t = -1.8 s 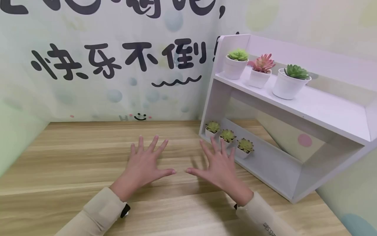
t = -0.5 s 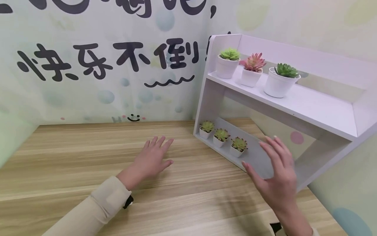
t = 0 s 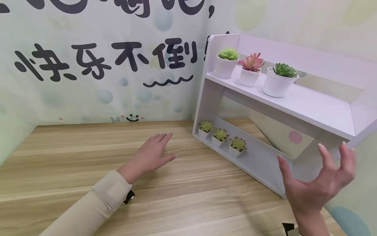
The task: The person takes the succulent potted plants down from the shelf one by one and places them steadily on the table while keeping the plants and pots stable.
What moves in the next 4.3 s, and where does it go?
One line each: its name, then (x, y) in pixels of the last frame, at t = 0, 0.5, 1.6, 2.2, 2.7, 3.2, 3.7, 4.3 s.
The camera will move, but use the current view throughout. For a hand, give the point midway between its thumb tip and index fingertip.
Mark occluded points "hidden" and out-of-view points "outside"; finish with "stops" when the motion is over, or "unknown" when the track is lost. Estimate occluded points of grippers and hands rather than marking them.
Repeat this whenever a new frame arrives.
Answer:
left hand: (174, 144) (182, 129) (199, 97) (213, 76) (224, 69) (226, 62) (225, 64) (223, 66)
right hand: (300, 153) (328, 150) (323, 150) stops

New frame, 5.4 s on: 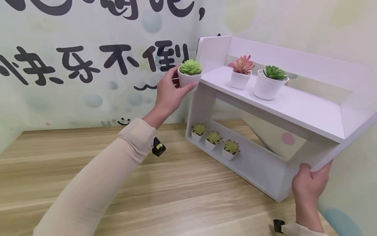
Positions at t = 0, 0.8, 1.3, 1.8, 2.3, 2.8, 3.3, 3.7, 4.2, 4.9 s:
light green succulent in round white pot: (190, 73) (168, 97) (157, 111) (146, 124) (137, 131) (136, 138) stops
left hand: (188, 75) (168, 98) (157, 112) (146, 123) (138, 130) (136, 137) (134, 139) (134, 139) (133, 134) (153, 113)

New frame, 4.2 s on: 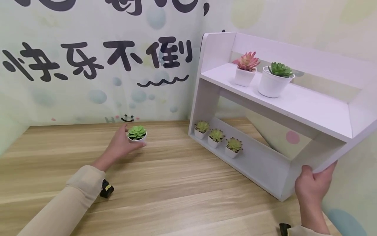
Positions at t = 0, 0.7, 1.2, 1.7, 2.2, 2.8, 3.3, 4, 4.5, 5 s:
pink succulent in square white pot: (246, 69) (246, 69) (246, 69) (246, 69) (246, 69) (245, 68) (242, 68) (207, 69) (177, 92) (169, 110)
left hand: (136, 131) (156, 110) (207, 95) (231, 77) (245, 70) (243, 71) (243, 72) (209, 72) (177, 94) (170, 112)

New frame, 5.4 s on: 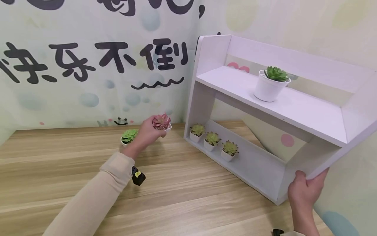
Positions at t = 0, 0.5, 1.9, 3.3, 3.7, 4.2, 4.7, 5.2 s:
pink succulent in square white pot: (161, 124) (161, 133) (159, 138) (162, 136) stops
left hand: (163, 127) (162, 134) (156, 139) (217, 91) (257, 83) (270, 85) (270, 88) (267, 89)

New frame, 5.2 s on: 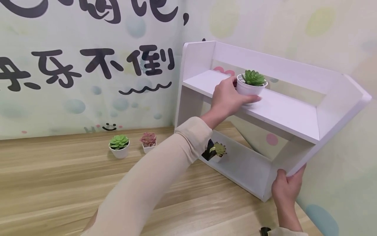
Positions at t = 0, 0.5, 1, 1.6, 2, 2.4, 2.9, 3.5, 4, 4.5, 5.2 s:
dark green succulent in white bucket pot: (251, 85) (248, 89) (220, 87) (196, 100) (187, 108) (182, 120) (176, 131) (171, 133) (170, 135) (167, 138) (165, 138)
left hand: (249, 92) (246, 95) (222, 92) (197, 103) (188, 110) (183, 121) (177, 132) (173, 134) (172, 137) (167, 139) (165, 139)

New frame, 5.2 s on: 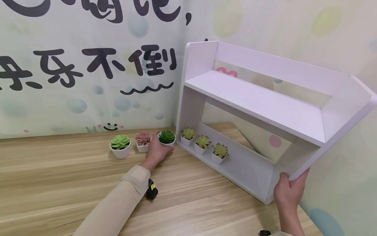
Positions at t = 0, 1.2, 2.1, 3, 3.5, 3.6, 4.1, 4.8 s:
small yellow-green succulent in square white pot: (187, 136) (187, 136) (188, 136) (188, 136) (190, 133) (190, 132) (191, 129) (175, 135)
left hand: (166, 139) (185, 137) (185, 140) (187, 137) (187, 133) (188, 132) (187, 130) (171, 135)

